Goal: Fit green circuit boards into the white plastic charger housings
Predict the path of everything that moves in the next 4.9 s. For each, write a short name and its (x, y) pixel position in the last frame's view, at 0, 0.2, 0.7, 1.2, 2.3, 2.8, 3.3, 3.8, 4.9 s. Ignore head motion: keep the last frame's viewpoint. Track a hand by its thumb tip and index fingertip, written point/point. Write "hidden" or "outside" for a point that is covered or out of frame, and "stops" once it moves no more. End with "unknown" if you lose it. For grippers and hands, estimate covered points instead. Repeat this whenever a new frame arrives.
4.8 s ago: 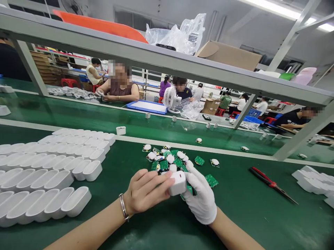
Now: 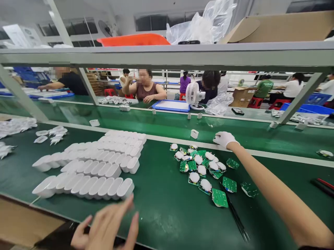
white plastic charger housing: (126, 188) (126, 188) (189, 159) (198, 175) (201, 179) (213, 188) (215, 178) (214, 180) (213, 136)
green circuit board with white pad: hidden (209, 157) (214, 166) (212, 173) (206, 181) (208, 193) (210, 185) (207, 184) hidden
left hand: (131, 207)/(127, 193) (127, 201)/(126, 192) (192, 165)/(189, 169) (204, 185)/(199, 160) (203, 183)/(206, 167) (213, 205)/(211, 172) (212, 190)/(211, 175) (211, 190)/(210, 183) (187, 165)/(190, 167)
right hand: (213, 140)/(214, 138) (213, 158)/(203, 152) (215, 170)/(209, 158) (212, 179)/(213, 164) (204, 185)/(198, 180) (206, 185)/(199, 174) (211, 183)/(208, 169) (206, 182)/(203, 169) (217, 140)/(219, 139)

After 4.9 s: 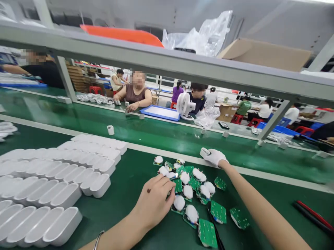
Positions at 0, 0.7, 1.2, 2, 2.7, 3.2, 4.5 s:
white plastic charger housing: (205, 153) (113, 126) stops
white plastic charger housing: (63, 226) (99, 201) (118, 187) (155, 177) (174, 203) (179, 206) (184, 212)
green circuit board with white pad: hidden (237, 166) (251, 185) (258, 183) (199, 230) (200, 241) hidden
left hand: (172, 187)/(176, 189) (101, 198)/(100, 197) (121, 189)/(118, 194) (156, 184)/(158, 171) (176, 202)/(182, 197) (173, 210)/(189, 187) (166, 204)/(187, 191)
right hand: (206, 155)/(208, 153) (234, 165)/(232, 162) (246, 184)/(245, 177) (255, 182)/(258, 180) (193, 219)/(198, 200) (192, 224)/(199, 209) (186, 226)/(189, 222)

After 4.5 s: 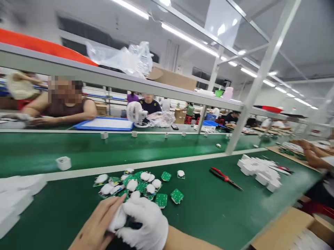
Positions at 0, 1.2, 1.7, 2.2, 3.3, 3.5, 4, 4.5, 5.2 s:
white plastic charger housing: (118, 218) hidden hidden (109, 213) (117, 224) (122, 218) (126, 214) (123, 213) (115, 207)
green circuit board with white pad: hidden hidden hidden (125, 209) (122, 224) (125, 221) (127, 220) (123, 214) (115, 207)
black tweezers: (160, 236) (160, 236) (160, 236) (160, 236) (160, 236) (160, 236) (160, 236) (160, 236) (164, 212)

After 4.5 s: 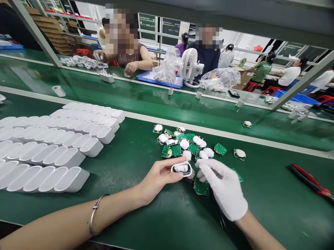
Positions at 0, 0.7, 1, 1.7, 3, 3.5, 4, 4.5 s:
white plastic charger housing: (182, 169) (173, 165) (179, 170) (183, 172) (186, 178) (183, 174) (174, 187) (179, 156)
green circuit board with white pad: (182, 170) (175, 162) (180, 167) (183, 172) (185, 178) (182, 173) (183, 177) hidden
black tweezers: (221, 217) (223, 190) (225, 172) (215, 170) (216, 174) (225, 168) (210, 175) (198, 181)
left hand: (184, 173)/(187, 157) (180, 165)/(181, 155) (185, 171)/(184, 159) (187, 176)/(190, 167) (190, 183)/(189, 168) (188, 179)/(187, 166) (187, 185)/(177, 152) (149, 138)/(149, 126)
right hand: (202, 163)/(200, 171) (237, 209)/(231, 201) (213, 169)/(209, 165) (201, 166)/(199, 165) (197, 169)/(197, 171) (209, 167)/(205, 166) (188, 183)/(186, 161) unknown

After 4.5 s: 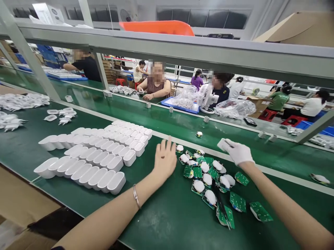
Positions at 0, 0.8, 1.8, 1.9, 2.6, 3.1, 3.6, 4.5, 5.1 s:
white plastic charger housing: (214, 172) (213, 148) stops
white plastic charger housing: (117, 183) (117, 183) (119, 180) (119, 182) (172, 174) (206, 177) (208, 178) (213, 186) (221, 200)
green circuit board with white pad: (199, 134) hidden outside outside outside (274, 210) (268, 214) (272, 222) (268, 222)
left hand: (176, 155)/(175, 145) (158, 148)/(160, 138) (109, 193)/(121, 175) (117, 192)/(126, 175) (178, 188)/(176, 167) (206, 184)/(216, 165) (204, 183)/(217, 172) (210, 190)/(225, 181) (218, 211)/(228, 189)

